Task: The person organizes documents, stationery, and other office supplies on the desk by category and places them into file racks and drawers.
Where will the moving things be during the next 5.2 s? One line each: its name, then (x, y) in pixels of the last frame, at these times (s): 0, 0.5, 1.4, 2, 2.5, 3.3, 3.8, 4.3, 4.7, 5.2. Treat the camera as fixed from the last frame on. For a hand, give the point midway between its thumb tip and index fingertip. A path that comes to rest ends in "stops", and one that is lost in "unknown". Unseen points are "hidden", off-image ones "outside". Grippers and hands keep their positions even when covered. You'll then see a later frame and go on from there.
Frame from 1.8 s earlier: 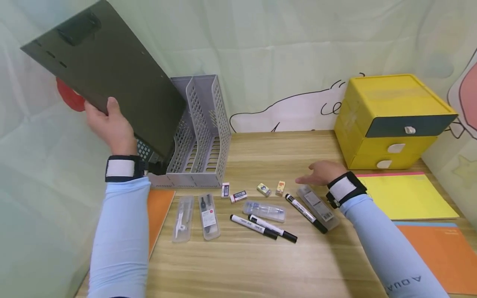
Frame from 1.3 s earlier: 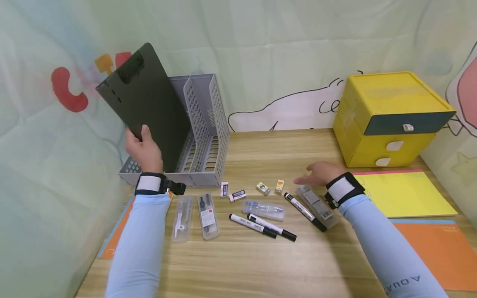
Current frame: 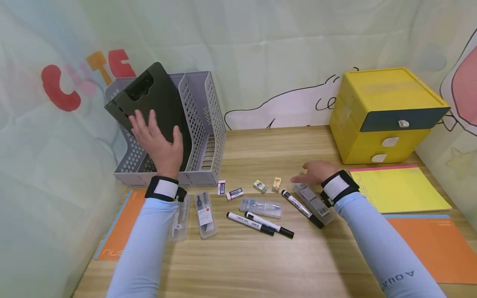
yellow notebook with pink spine: (399, 189) (399, 189) (399, 189) (399, 189) (390, 190) hidden hidden (349, 176) (308, 174) (282, 152)
left hand: (158, 118) (237, 149) unknown
right hand: (289, 173) (292, 172) (326, 170) (350, 171) (388, 177) unknown

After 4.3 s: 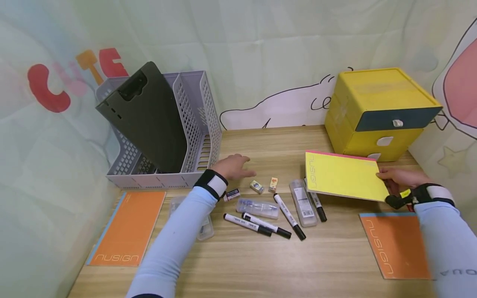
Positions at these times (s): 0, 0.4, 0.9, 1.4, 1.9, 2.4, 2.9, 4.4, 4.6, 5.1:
yellow notebook with pink spine: (346, 175) (306, 174) (281, 153) (247, 115) (180, 79) (147, 85) (172, 104) (191, 124) (191, 124) (191, 119)
left hand: (244, 166) (256, 153) (261, 137) (222, 109) (156, 84) (127, 94) (151, 111) (176, 134) (177, 136) (188, 130)
right hand: (361, 178) (319, 159) (284, 132) (301, 157) (301, 167) (301, 168) (299, 169) stops

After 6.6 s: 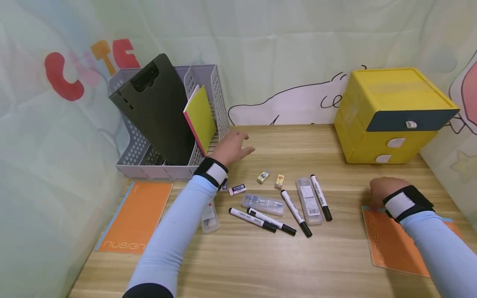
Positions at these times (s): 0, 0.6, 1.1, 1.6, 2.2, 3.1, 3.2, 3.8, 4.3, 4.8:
orange notebook with blue spine: (402, 241) (378, 218) (375, 211) (371, 194) (366, 170) (314, 153) (308, 151) (302, 122) (298, 130) (287, 141)
left hand: (242, 144) (243, 148) (243, 151) (245, 154) (253, 154) (277, 148) (271, 145) (261, 133) (265, 136) (259, 128)
right hand: (362, 205) (349, 196) (349, 191) unknown

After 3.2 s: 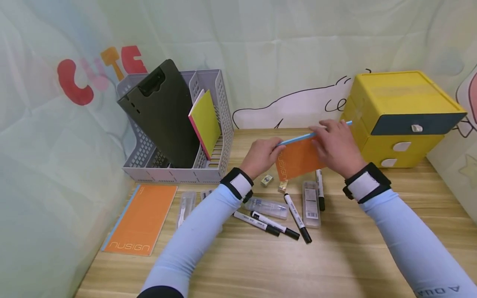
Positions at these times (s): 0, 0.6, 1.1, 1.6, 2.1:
orange notebook with blue spine: (311, 154) (305, 125) (301, 133) (290, 143) (248, 108)
left hand: (275, 148) (264, 136) (268, 139) (263, 131) (229, 107)
right hand: (302, 136) (314, 136) (314, 134) (305, 139) (309, 170)

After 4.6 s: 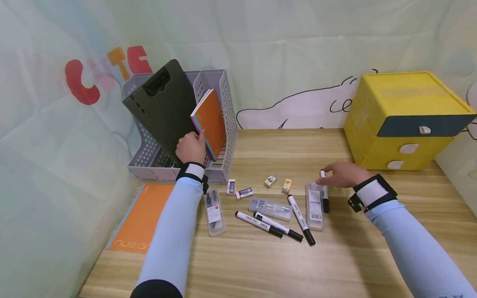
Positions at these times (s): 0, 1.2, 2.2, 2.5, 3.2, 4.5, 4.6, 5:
orange notebook with blue spine: (141, 217) (141, 217) (155, 215) (156, 215) (157, 214) (209, 135) (207, 129) (188, 110)
left hand: (194, 137) (179, 153) (149, 191) (151, 192) (148, 190) (182, 112) (180, 106) (161, 93)

